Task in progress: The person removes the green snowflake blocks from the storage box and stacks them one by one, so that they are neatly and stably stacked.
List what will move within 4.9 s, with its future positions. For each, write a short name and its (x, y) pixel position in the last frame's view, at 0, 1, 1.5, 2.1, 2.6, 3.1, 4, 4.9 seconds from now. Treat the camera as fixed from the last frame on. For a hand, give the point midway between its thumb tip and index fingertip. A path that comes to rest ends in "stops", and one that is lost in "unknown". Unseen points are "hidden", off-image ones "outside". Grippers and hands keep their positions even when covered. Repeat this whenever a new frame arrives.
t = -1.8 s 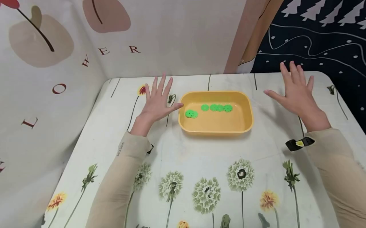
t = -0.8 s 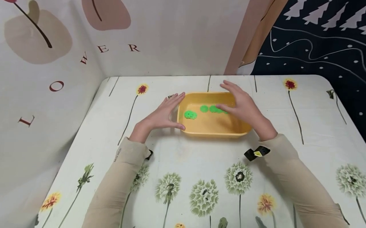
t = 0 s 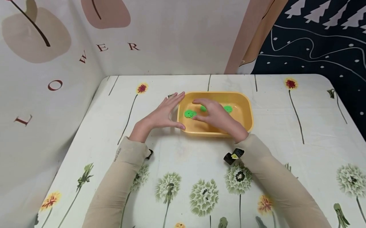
green snowflake block: (188, 113) (192, 127) (194, 125) (202, 113) (216, 101) (238, 94) (263, 101) (262, 109)
right hand: (188, 110) (184, 129) (186, 127) (194, 115) (208, 102) (235, 90) (260, 97) (260, 105)

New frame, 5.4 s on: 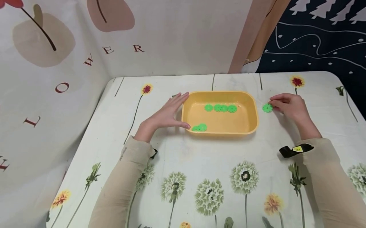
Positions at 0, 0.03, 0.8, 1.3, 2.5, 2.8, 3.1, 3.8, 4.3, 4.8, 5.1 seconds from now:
green snowflake block: (202, 127) (202, 127) (202, 127) (202, 127) (202, 127) (203, 127) (203, 128) (204, 128) (208, 119) (238, 97) (259, 91)
right hand: (267, 100) (267, 99) (260, 89) (244, 88) (197, 124) (196, 131) (196, 131) (197, 126) (203, 115) (234, 92) (256, 87)

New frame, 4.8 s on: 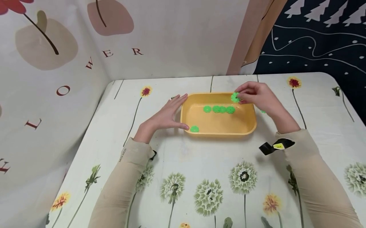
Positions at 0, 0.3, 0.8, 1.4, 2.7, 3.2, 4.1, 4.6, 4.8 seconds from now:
green snowflake block: (236, 98) (256, 92) (266, 101) (264, 109) hidden (264, 111) stops
right hand: (232, 93) (253, 88) (262, 98) (262, 105) (235, 93) (196, 116) (187, 133) (187, 132) (190, 130)

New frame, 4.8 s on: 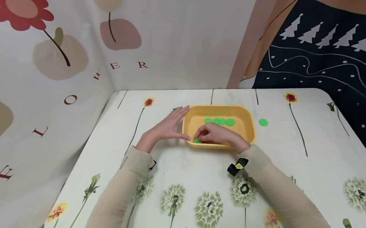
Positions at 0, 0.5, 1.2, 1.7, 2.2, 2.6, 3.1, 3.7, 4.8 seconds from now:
green snowflake block: (197, 141) (205, 128) (248, 106) (262, 113) (264, 119) stops
right hand: (191, 140) (200, 125) (247, 103) (260, 110) (263, 116) (263, 117) (263, 118) (263, 118) (264, 115)

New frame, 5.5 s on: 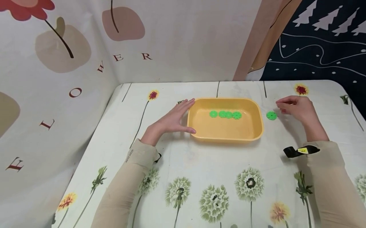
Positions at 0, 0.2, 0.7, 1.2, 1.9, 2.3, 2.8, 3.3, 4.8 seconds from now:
green snowflake block: (237, 115) (237, 115) (237, 115) (237, 115) (237, 115) (237, 115) (237, 115) (237, 115) (228, 121)
right hand: (273, 102) (273, 101) (268, 97) (260, 94) (248, 96) (241, 99) (232, 104) (227, 106) (223, 122)

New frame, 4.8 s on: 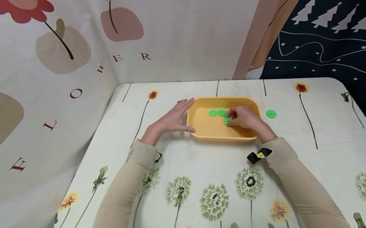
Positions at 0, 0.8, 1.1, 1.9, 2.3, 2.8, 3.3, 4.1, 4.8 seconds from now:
green snowflake block: (228, 120) (225, 119) (225, 117) (234, 105) (246, 100) (264, 101) (271, 109) (271, 113) (271, 113)
right hand: (223, 121) (222, 117) (222, 114) (232, 103) (245, 97) (264, 98) (270, 105) (272, 109) (272, 109)

